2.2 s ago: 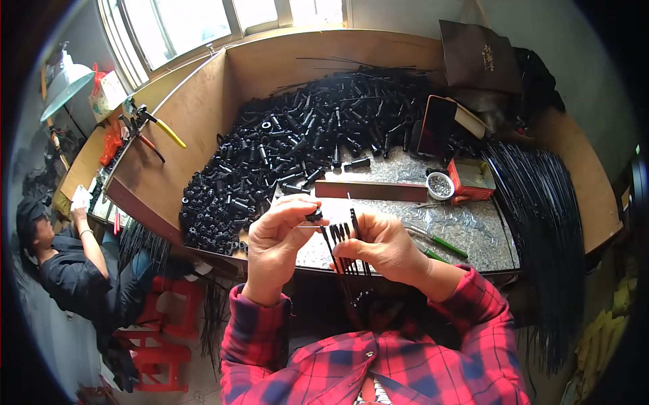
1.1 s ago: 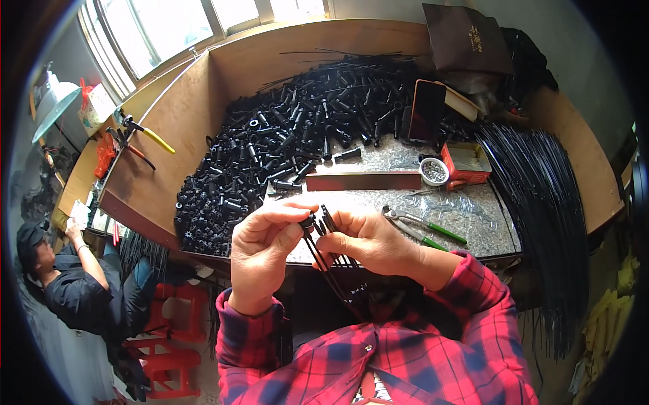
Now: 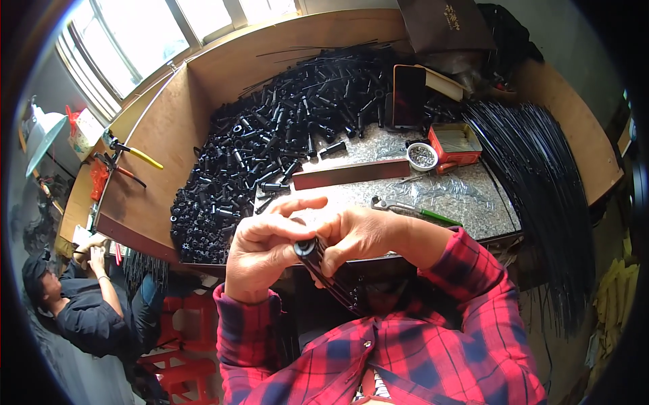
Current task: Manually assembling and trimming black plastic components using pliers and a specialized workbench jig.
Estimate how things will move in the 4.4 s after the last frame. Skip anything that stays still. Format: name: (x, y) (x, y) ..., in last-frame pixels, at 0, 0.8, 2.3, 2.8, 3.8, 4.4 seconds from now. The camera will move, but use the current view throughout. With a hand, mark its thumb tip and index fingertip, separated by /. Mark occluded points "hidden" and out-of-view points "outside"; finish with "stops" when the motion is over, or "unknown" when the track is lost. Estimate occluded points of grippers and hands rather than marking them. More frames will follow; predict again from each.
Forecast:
black rib assembly with round plastic cap: (320, 263) (298, 241) (288, 264) (309, 270) (316, 283) (311, 284)
green-handled pliers: (414, 213) (414, 213) (409, 214) (377, 226) (361, 277) (356, 290)
left hand: (298, 243)/(304, 220) (296, 240)/(291, 221) (304, 257)/(298, 258) (337, 265)/(309, 249) (352, 308)/(331, 267) (339, 315)/(334, 276)
right hand: (314, 263)/(316, 265) (302, 246)/(308, 242) (412, 233)/(424, 220) (403, 227)/(414, 216) (399, 290)/(402, 273) (397, 293)/(397, 292)

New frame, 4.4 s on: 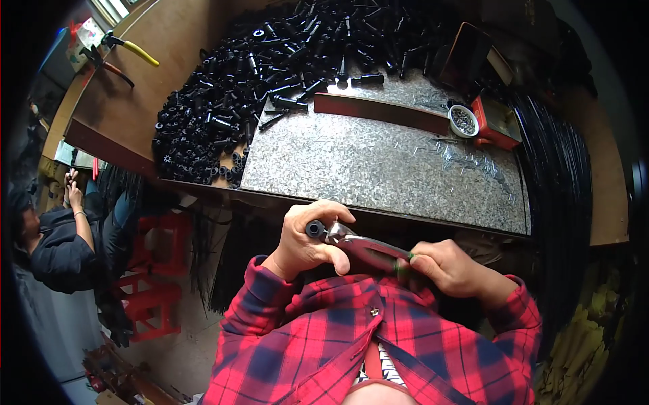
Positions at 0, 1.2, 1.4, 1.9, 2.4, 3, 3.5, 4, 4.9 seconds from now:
black rib assembly with round plastic cap: (316, 231) (331, 232) (328, 228) (323, 232) (329, 232) (336, 233) (346, 238) (346, 239) (317, 236)
green-handled pliers: (377, 253) (386, 238) (396, 222) (454, 106) (449, 105) (432, 142) (397, 225) (394, 230) (353, 197)
left hand: (348, 280)/(345, 224) (369, 274)/(356, 207) (368, 269)/(351, 200) (360, 265)/(334, 189) unknown
right hand: (411, 263)/(409, 260) (398, 249)/(410, 237) (416, 225)/(424, 216) (466, 120)/(469, 117) (461, 116)/(463, 113) (407, 177)/(404, 178) (362, 240)/(362, 232) (365, 244)/(365, 229) (343, 249)/(356, 222)

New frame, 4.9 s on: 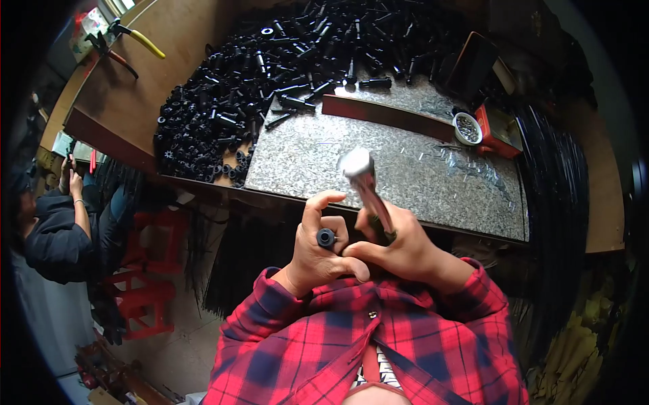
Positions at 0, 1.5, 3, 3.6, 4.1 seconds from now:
black rib assembly with round plastic cap: (326, 238) (312, 230) (228, 211) (163, 220) hidden
green-handled pliers: (371, 200) (380, 234) (382, 232) (411, 176) (409, 179)
left hand: (369, 279)/(338, 193) (364, 251)/(329, 191) (246, 214)/(236, 187) (160, 220)/(170, 197) (202, 196)/(206, 190)
right hand: (351, 252)/(364, 226) (415, 238)/(393, 207) (409, 257)/(393, 212) (429, 201)/(423, 166) (455, 211)/(451, 178)

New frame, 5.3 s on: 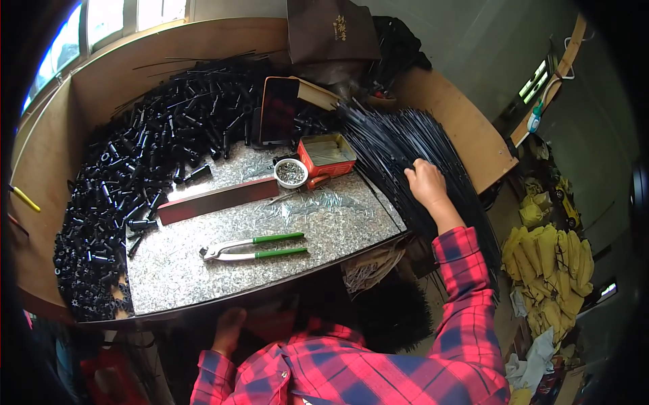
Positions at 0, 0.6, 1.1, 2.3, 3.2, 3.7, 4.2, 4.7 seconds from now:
green-handled pliers: (255, 248) (255, 248) (255, 248) (255, 248) (255, 248) (255, 248) (255, 248) (281, 236)
bunch of long thin black ribs: (420, 174) (431, 136) (448, 92) (188, 216) (174, 234) (141, 249) (121, 258) (137, 245)
left hand: (242, 313)/(243, 310) (241, 314)/(240, 310) (259, 323)/(256, 317) (159, 297)/(158, 282) (149, 297)/(100, 260) (145, 250)/(120, 222) (115, 229)/(109, 216) (132, 210)/(126, 199)
right hand: (408, 170)/(418, 171) (426, 129)/(432, 141) (438, 77)/(439, 98) (226, 205)/(256, 202) (225, 246)/(235, 238) (192, 300)/(175, 263) (227, 311)/(217, 293) (281, 247)/(281, 230)

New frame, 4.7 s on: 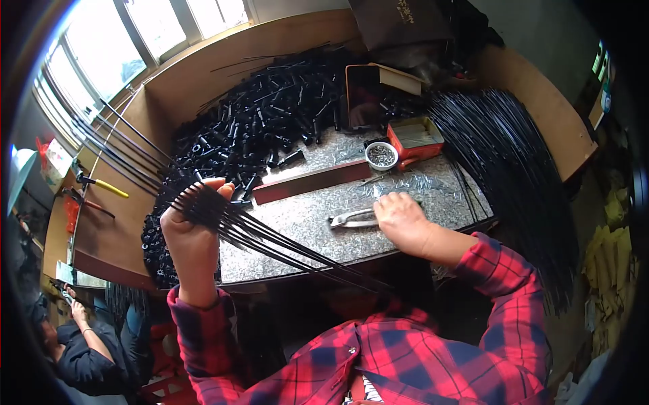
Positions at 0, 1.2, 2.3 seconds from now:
green-handled pliers: (371, 218) (406, 209) (406, 209)
bunch of long thin black ribs: (231, 220) (327, 231) (327, 229)
left hand: (227, 190)/(221, 181) (344, 280)/(345, 240) (338, 272)/(346, 241)
right hand: (370, 228)/(371, 211) (346, 291)/(338, 282) (321, 166)/(300, 163)

